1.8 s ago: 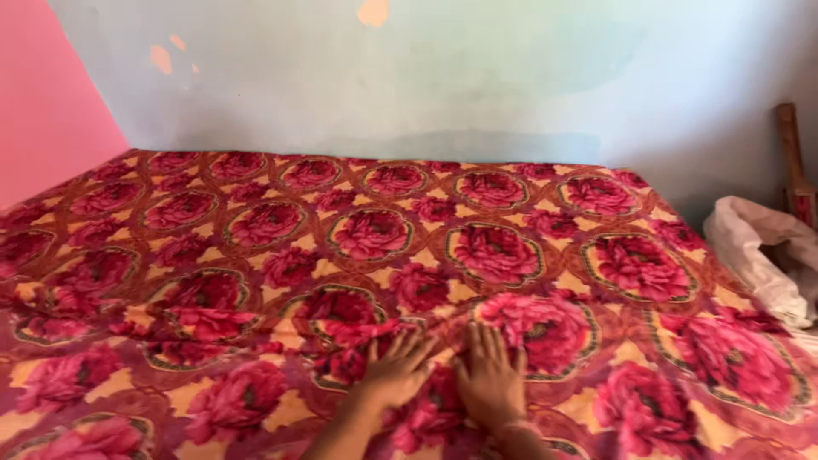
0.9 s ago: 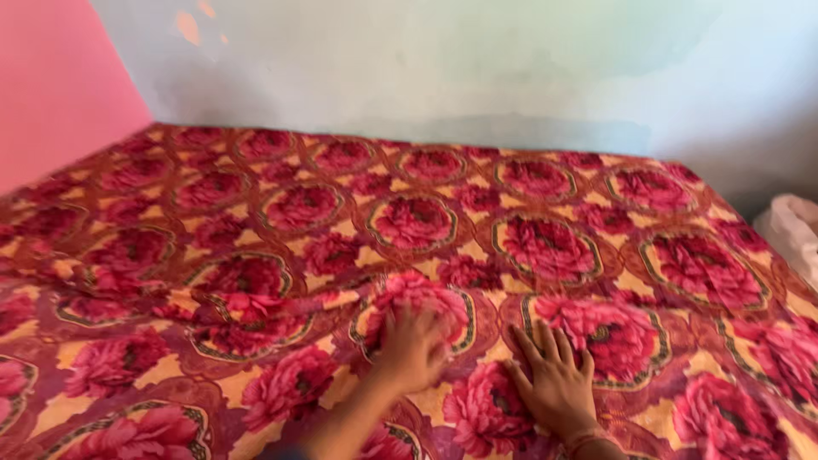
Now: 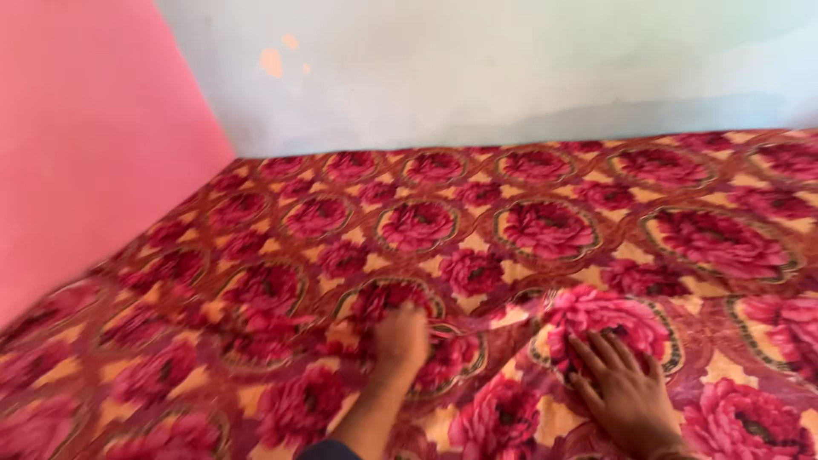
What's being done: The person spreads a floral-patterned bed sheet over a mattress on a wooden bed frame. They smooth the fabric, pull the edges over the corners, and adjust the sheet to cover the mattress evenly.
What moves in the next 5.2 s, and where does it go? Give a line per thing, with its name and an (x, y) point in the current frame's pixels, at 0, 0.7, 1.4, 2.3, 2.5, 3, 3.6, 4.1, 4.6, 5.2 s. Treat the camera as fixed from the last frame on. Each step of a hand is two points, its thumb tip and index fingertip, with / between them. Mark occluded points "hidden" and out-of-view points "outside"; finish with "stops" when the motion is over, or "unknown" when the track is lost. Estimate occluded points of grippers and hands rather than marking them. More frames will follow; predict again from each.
red floral bed sheet: (460, 287) (453, 279) (368, 280) (320, 272) (320, 271) (292, 268) (257, 264) (268, 249) (296, 250) (225, 267)
left hand: (417, 320)/(418, 318) (461, 377)/(464, 343) (328, 306)/(328, 300) (230, 280)/(234, 267) (217, 287)/(218, 274) (231, 276)/(223, 239) (175, 297)/(179, 287) (145, 252)/(139, 230) (144, 246)/(135, 242) (74, 248)/(71, 252)
right hand: (571, 378)/(573, 330) (564, 387)/(567, 335) (388, 357)/(399, 317) (303, 311)/(309, 292) (296, 318)/(302, 287) (280, 332)/(295, 293) (211, 322)/(225, 290) (208, 300)/(230, 268) (201, 295)/(225, 262) (262, 274)/(268, 250)

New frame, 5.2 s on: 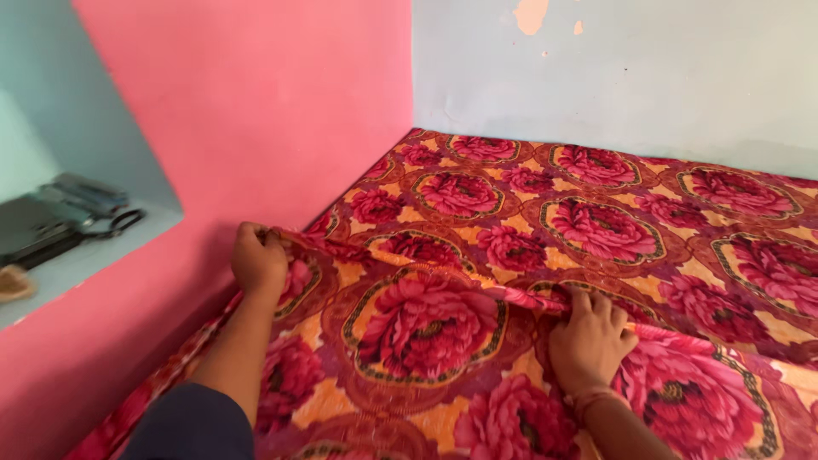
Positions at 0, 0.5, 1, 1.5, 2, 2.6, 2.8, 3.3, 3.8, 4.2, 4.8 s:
red floral bed sheet: (511, 300) (530, 380) outside outside outside outside outside outside outside outside outside
left hand: (272, 231)/(267, 235) (149, 250)/(159, 243) outside outside outside outside outside outside outside (342, 445)/(327, 440) outside
right hand: (570, 322)/(578, 287) (746, 428)/(757, 403) outside unknown

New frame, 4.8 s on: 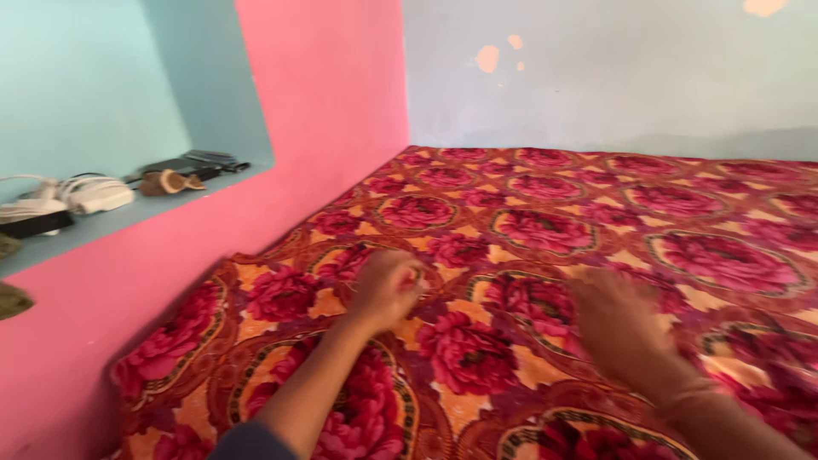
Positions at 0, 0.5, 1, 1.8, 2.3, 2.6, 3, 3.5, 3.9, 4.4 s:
red floral bed sheet: (524, 287) (473, 271) (506, 279) (762, 340) outside outside outside outside outside outside
left hand: (428, 282)/(421, 270) (251, 270)/(244, 260) (310, 284)/(304, 265) (627, 371)/(625, 340) outside outside outside outside/(778, 367) outside/(800, 366) outside
right hand: (585, 315)/(573, 289) (407, 355)/(404, 310) (439, 347)/(438, 310) outside outside outside outside outside outside outside

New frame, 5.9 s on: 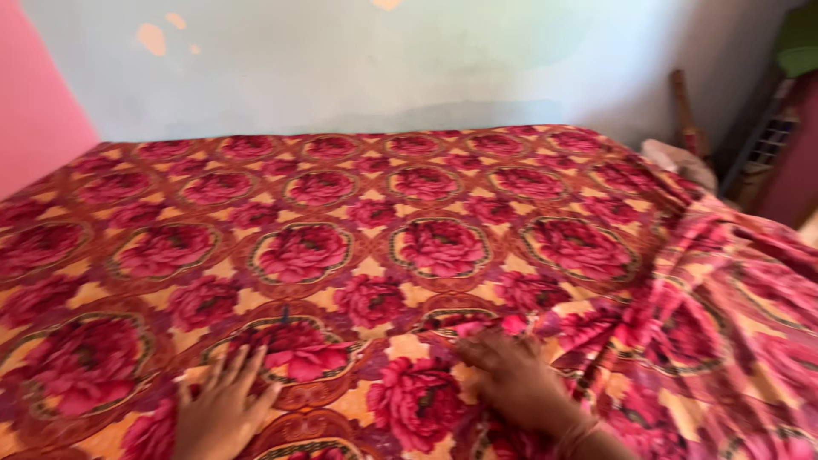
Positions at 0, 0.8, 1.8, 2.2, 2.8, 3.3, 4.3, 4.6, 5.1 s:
red floral bed sheet: (383, 287) (461, 284) (464, 306) (467, 298) (514, 299) (510, 290) (497, 281) (523, 271) (538, 266)
left hand: (276, 387)/(254, 342) (525, 379)/(521, 373) outside outside (520, 380)/(502, 329) (511, 368)/(491, 323) (502, 386)/(477, 335) (595, 367)/(563, 319) (548, 357)/(545, 333)
right hand: (478, 385)/(467, 358) (619, 369)/(599, 350) (817, 406)/(798, 429) (803, 447)/outside (547, 413)/(534, 369) (617, 377)/(616, 339) (604, 305)/(602, 290) (595, 308)/(592, 293) (777, 299)/(774, 298)

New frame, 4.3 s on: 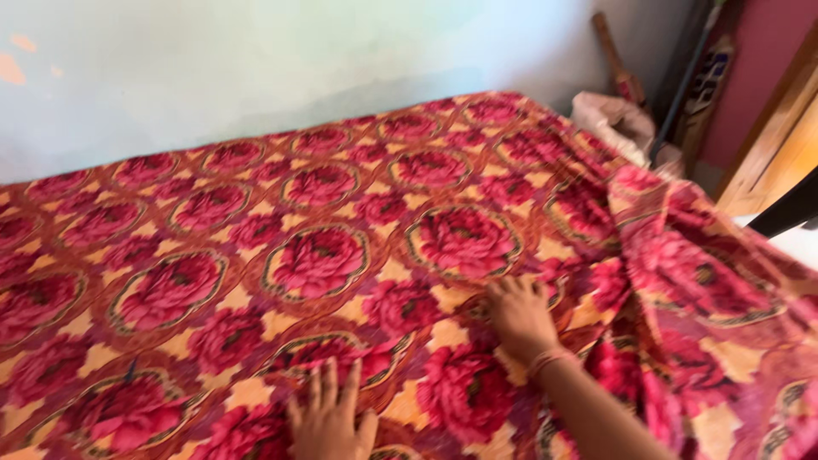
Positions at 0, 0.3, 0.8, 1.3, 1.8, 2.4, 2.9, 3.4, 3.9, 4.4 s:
red floral bed sheet: (371, 294) (394, 282) (424, 267) (432, 264) (445, 269) (487, 284) (468, 284) (519, 265) (452, 272) (500, 259)
left hand: (370, 410)/(349, 356) (468, 378)/(439, 328) (435, 365)/(427, 342) (416, 370)/(400, 343) (747, 447)/(739, 370) outside outside (623, 358)/(604, 319) (614, 351)/(558, 304) (629, 361)/(561, 313)
right hand: (488, 305)/(490, 287) (472, 312)/(474, 295) (667, 279)/(666, 277) (790, 238)/(782, 241) outside outside outside (805, 282)/(781, 246) (783, 250)/(773, 250) (663, 307)/(647, 278)

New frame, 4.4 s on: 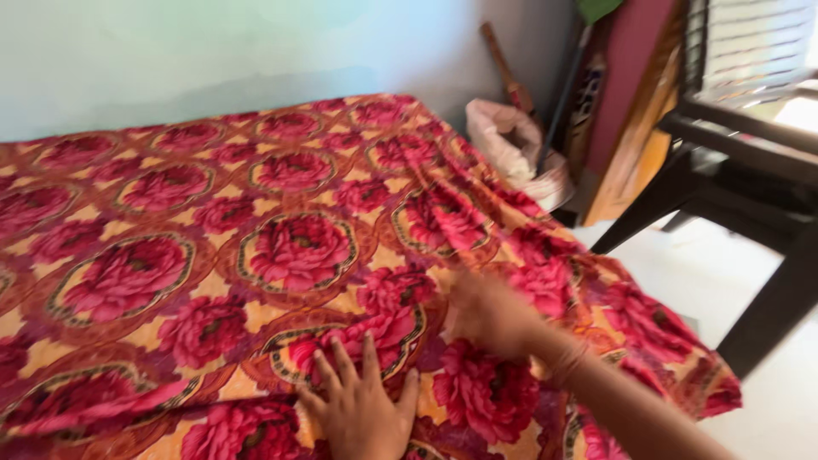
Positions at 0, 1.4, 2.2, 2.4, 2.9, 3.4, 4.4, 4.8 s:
red floral bed sheet: (307, 281) (317, 269) (287, 313) (260, 324) (165, 391) outside outside (254, 408)
left hand: (414, 372)/(363, 330) (500, 327)/(467, 286) (487, 332)/(478, 295) (403, 381)/(399, 353) outside/(238, 457) outside outside outside/(325, 392)
right hand: (458, 317)/(451, 290) (601, 262)/(604, 267) (486, 312)/(473, 292) (480, 324)/(471, 291) (373, 433)/(354, 378) outside outside (551, 377)/(526, 342)

